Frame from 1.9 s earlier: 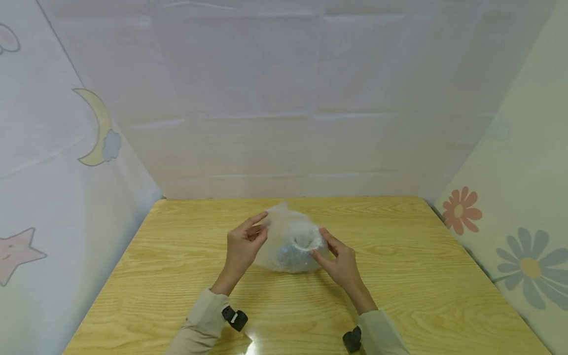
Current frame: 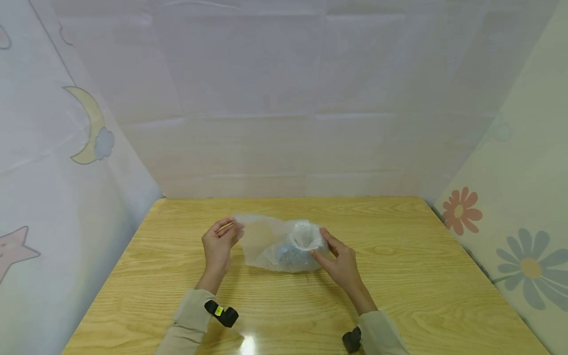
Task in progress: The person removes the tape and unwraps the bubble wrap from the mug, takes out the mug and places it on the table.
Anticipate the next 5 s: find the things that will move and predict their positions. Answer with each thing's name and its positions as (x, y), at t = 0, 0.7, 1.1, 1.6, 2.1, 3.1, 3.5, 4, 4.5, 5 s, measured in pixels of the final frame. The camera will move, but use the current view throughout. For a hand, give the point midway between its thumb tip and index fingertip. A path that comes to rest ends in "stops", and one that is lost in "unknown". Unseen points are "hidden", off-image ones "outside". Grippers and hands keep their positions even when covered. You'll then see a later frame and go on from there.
left hand: (242, 223) (231, 227) (228, 231) (226, 235) (226, 236) (228, 242) (230, 237) (237, 235) (258, 229) (286, 237)

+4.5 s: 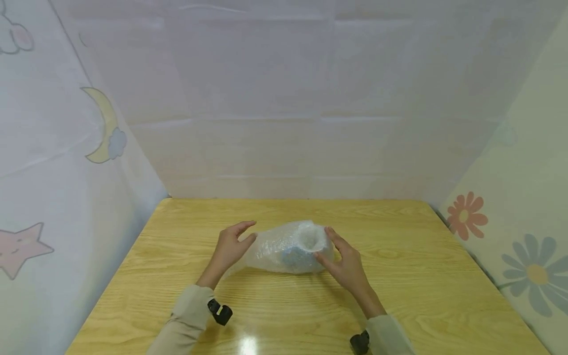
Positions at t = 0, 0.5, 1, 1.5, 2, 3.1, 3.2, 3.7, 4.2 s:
left hand: (262, 229) (290, 238) (298, 245) (298, 246) (298, 245) (296, 238) (295, 240) (294, 239) (290, 232)

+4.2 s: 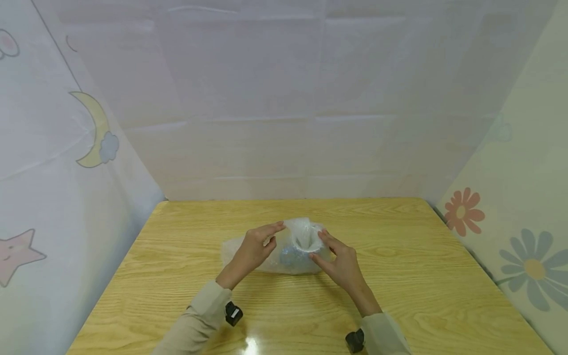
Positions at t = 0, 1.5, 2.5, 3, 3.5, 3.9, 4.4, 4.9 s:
translucent bubble wrap sheet: (284, 248) (280, 240) (280, 239) (279, 237) (277, 235) stops
left hand: (286, 233) (267, 212) (263, 229) (256, 224) (240, 220) (229, 218) (220, 224) (214, 224)

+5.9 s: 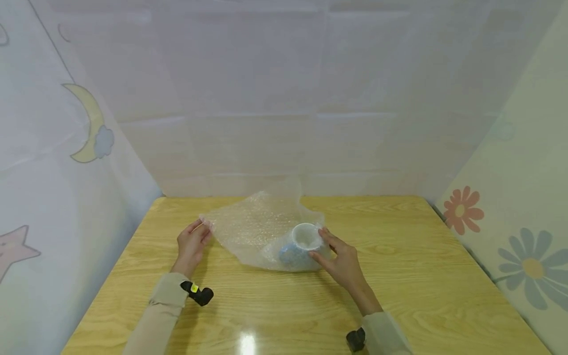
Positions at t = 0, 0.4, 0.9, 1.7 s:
left hand: (210, 222) (204, 220) (205, 214) (239, 212)
right hand: (321, 245) (323, 245) (329, 243) (331, 240)

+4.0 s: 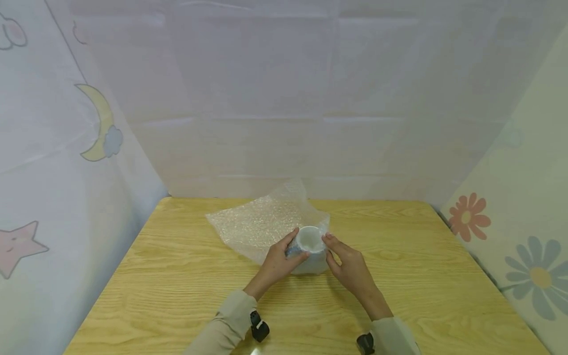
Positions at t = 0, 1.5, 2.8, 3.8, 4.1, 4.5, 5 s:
right hand: (332, 247) (333, 247) (336, 254) (337, 245) (334, 245) (332, 243) (343, 239)

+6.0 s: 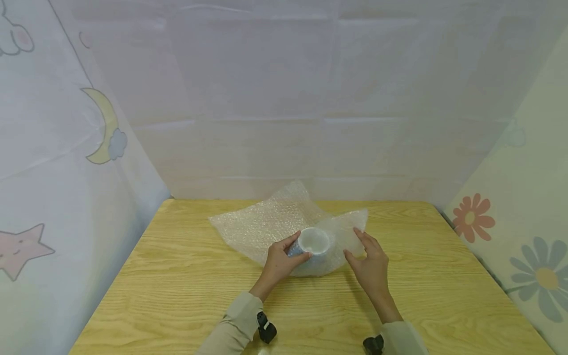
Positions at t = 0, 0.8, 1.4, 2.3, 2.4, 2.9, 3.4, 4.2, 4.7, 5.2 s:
left hand: (311, 243) (312, 243) (312, 243) (299, 235) (299, 235) (303, 238) stops
right hand: (356, 242) (357, 246) (357, 246) (349, 235) (346, 234) (336, 229) (330, 226) (329, 228) (330, 229) (334, 229)

